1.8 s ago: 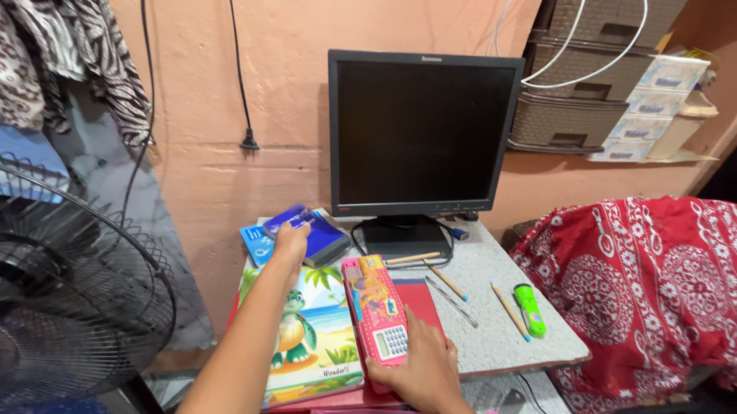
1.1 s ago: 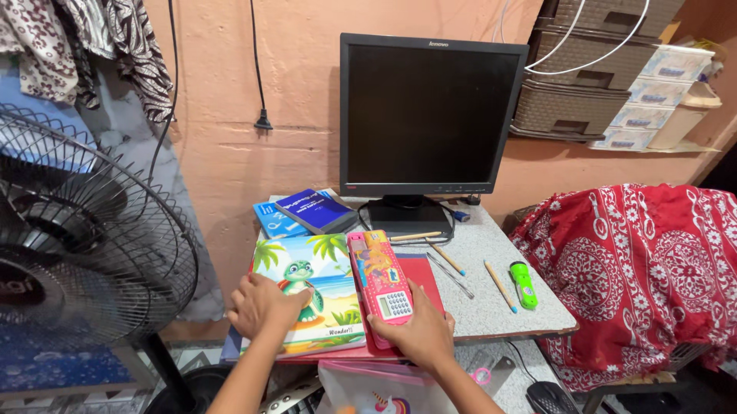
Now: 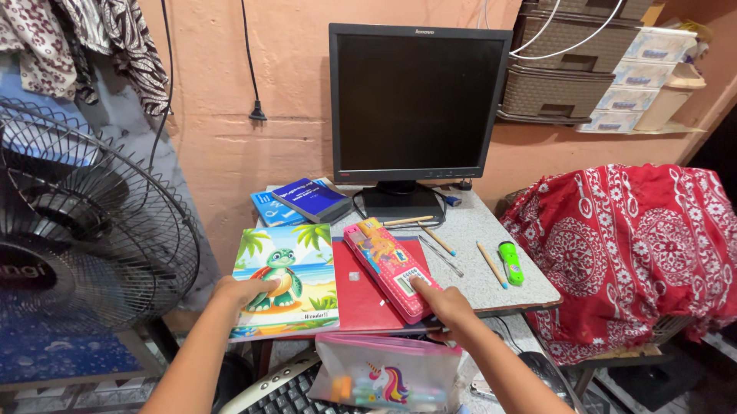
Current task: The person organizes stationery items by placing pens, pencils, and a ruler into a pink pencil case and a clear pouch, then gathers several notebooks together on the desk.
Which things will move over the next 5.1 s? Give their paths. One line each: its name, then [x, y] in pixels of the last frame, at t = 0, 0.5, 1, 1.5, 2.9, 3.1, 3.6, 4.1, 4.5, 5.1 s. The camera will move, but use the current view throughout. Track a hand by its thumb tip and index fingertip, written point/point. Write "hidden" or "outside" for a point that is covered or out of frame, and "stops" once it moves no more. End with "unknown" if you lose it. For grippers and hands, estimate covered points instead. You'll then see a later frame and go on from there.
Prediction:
turtle cover notebook: [284, 281] [298, 286] [285, 271] [271, 224] [310, 329] [309, 339] [310, 308] [305, 298] stops
pink pencil case with calculator: [390, 267] [395, 268] [391, 227] [408, 201] [414, 295] [414, 304] [406, 294] [394, 287] stops
red and purple folders: [360, 297] [369, 302] [365, 263] [371, 224] [389, 344] [387, 357] [374, 325] stops
blue pen cap: hidden hidden hidden hidden [291, 241] [291, 241] [291, 241] [294, 241] [303, 242] [320, 246]
left hand: [279, 285]/[261, 291] [292, 298]/[254, 288] [316, 286]/[345, 253] [317, 241]/[344, 208] [339, 351]/[368, 317] [335, 372]/[363, 334] [322, 287]/[309, 262] [290, 245]/[284, 240] [286, 242]/[278, 237] [315, 256]/[311, 243]
right hand: [413, 281]/[425, 306] [422, 269]/[411, 281] [413, 213]/[397, 230] [436, 177]/[420, 195] [441, 296]/[448, 298] [437, 293]/[441, 292] [375, 284]/[380, 252] [371, 282]/[369, 245] [372, 283]/[371, 246] [423, 261]/[432, 249]

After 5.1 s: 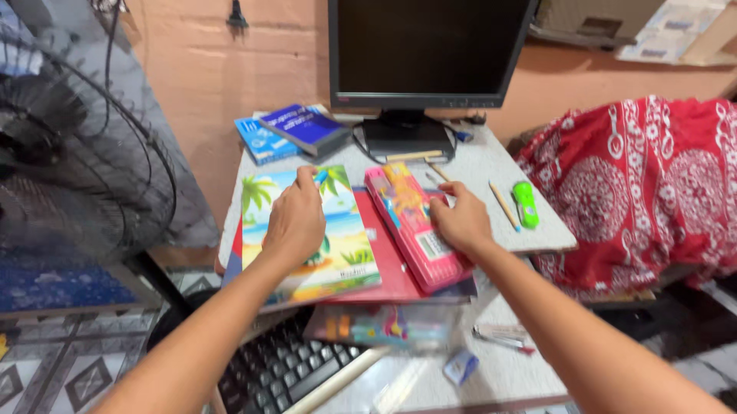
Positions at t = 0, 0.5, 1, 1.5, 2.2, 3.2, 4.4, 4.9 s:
blue pen cap: [321, 177] [330, 218] [317, 208] [326, 180] [298, 181] [293, 174] [309, 181] [306, 176]
tan pen with blue end: [504, 206] [504, 206] [504, 206] [501, 203] [361, 164] [342, 179] [336, 188] [332, 187]
left hand: [316, 189]/[311, 174] [312, 236]/[319, 207] [305, 230]/[309, 199] [324, 187]/[325, 177] [297, 177]/[303, 180] [294, 169]/[299, 172] [310, 176]/[324, 186] [319, 180]/[331, 188]
right hand: [434, 199]/[444, 187] [455, 224]/[471, 244] [453, 217]/[456, 219] [507, 214]/[520, 216] [372, 169]/[365, 161] [352, 183]/[347, 175] [350, 186]/[346, 187] [350, 185]/[351, 192]

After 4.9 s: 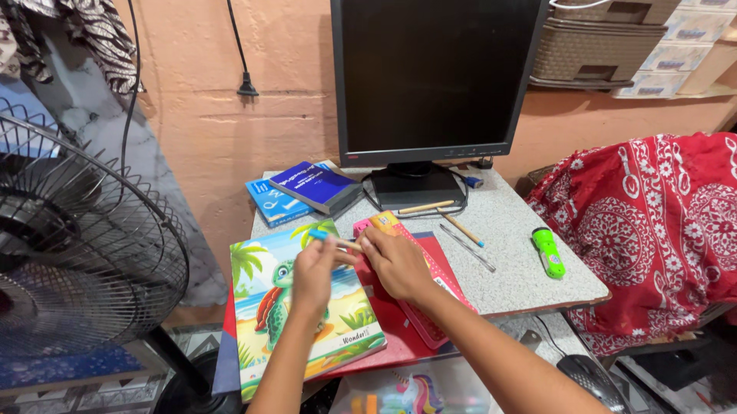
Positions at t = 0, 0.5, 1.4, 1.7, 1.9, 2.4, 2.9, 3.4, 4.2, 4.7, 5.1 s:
clear unicorn pouch with pink zipper: [409, 391] [409, 391] outside outside outside outside outside outside outside [419, 413] [435, 403]
blue pen cap: [319, 235] [431, 216] [451, 346] [451, 357] [453, 372] [467, 296] [413, 398] [394, 398] stops
tan pen with blue end: [346, 244] [455, 250] [486, 369] [489, 377] [492, 389] [480, 338] [439, 410] [431, 406] stops
left hand: [332, 237]/[345, 244] [358, 286]/[360, 280] [338, 363]/[375, 323] [386, 404]/[386, 390] outside/[379, 408] outside outside outside/[388, 406] outside/[512, 388] [492, 393]/[491, 390] [466, 352]/[462, 340]
right hand: [365, 243]/[366, 249] [452, 259]/[462, 263] [480, 397]/[485, 385] [485, 406]/[481, 394] outside/[486, 408] [478, 372]/[471, 378] outside outside [506, 396]/[522, 360] [500, 386]/[514, 363] [525, 336]/[527, 319]

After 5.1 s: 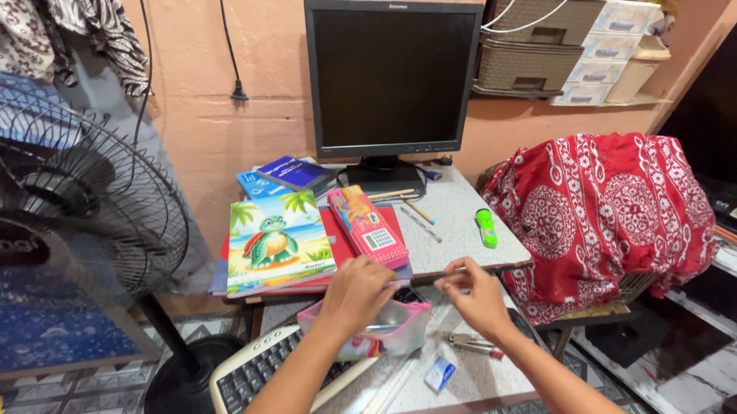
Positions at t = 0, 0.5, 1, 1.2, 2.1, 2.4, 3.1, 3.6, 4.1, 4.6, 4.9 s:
clear unicorn pouch with pink zipper: [374, 329] [374, 329] [374, 329] [365, 339] stops
clear ballpoint pen: [421, 224] [419, 227] [417, 212] [405, 260] [364, 345] hidden hidden hidden hidden hidden hidden
tan pen with blue end: [418, 210] [418, 210] [418, 210] [418, 210] [418, 210] [418, 210] [412, 213] [413, 214] [448, 228] [403, 215] [365, 266]
left hand: [395, 289]/[393, 282] [389, 261]/[387, 257] [365, 284]/[371, 274] [341, 329]/[341, 316] [329, 346]/[331, 311] [343, 260]/[342, 264] [389, 231]/[381, 219] [381, 225]/[374, 211] [370, 246]/[352, 221] [332, 285]/[336, 264] [320, 319]/[323, 318]
right hand: [447, 285]/[449, 272] [430, 243]/[433, 236] [430, 239]/[429, 240] [416, 269]/[411, 269] [383, 342]/[382, 334] [399, 272]/[394, 264] [421, 222]/[425, 220] [426, 225]/[432, 227] [466, 230]/[463, 232] [431, 225]/[421, 222] [391, 285]/[379, 277]

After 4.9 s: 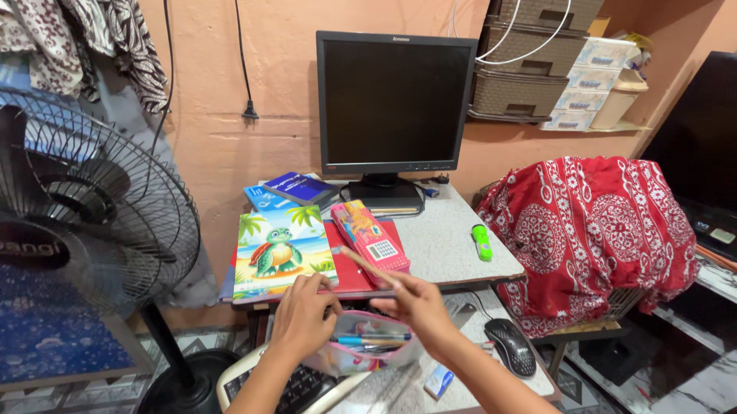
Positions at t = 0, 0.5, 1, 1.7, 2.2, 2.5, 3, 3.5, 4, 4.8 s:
clear unicorn pouch with pink zipper: [366, 343] [370, 343] [369, 344] [389, 334] [389, 334] [389, 334] [389, 334] [389, 334] [389, 334] [373, 352]
tan pen with blue end: [372, 268] [383, 320] [370, 335] [383, 331] [383, 331] [383, 331] [383, 331] [383, 331] [383, 331] hidden
tan wooden pencil: [394, 210] [394, 210] [394, 210] [394, 210] [394, 210] [394, 210] [393, 218] [392, 214] [428, 226] [401, 305]
left hand: [332, 314]/[334, 313] [335, 334]/[333, 322] [341, 339]/[350, 317] [367, 249]/[373, 245] [393, 225]/[383, 208] [394, 230]/[388, 215] [389, 231]/[385, 218] [387, 229]/[386, 218] [387, 218]/[390, 218] [347, 342]/[344, 325]
right hand: [396, 284]/[385, 278] [415, 318]/[403, 310] [392, 332]/[383, 322] [433, 255]/[421, 247] [430, 225]/[426, 211] [408, 222]/[405, 205] [408, 215]/[406, 207] [409, 213]/[410, 214] [418, 214]/[422, 211] [387, 323]/[394, 324]

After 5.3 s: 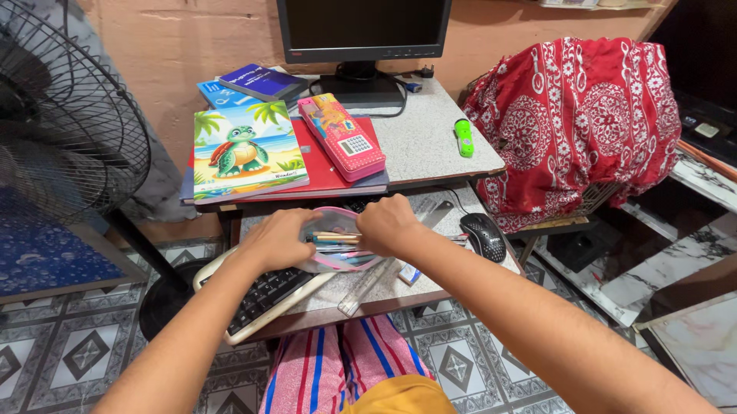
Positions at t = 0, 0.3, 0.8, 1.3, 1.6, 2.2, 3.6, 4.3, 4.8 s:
clear unicorn pouch with pink zipper: [340, 244] [343, 243] [337, 240] [330, 236] [358, 252] [340, 240] [332, 234] [346, 241] [336, 235]
left hand: [308, 252]/[318, 213] [314, 238]/[320, 211] [391, 242]/[392, 224] [380, 221]/[382, 219] [346, 231]/[349, 224] [371, 228]/[366, 224] [402, 223]/[391, 218] [393, 232]/[386, 224] [399, 221]/[387, 221]
right hand: [363, 249]/[377, 236] [367, 233]/[362, 218] [392, 240]/[391, 217] [392, 223]/[393, 214] [418, 218]/[412, 213] [391, 238]/[394, 232] [405, 221]/[407, 219] [398, 226]/[402, 225] [401, 218]/[404, 220]

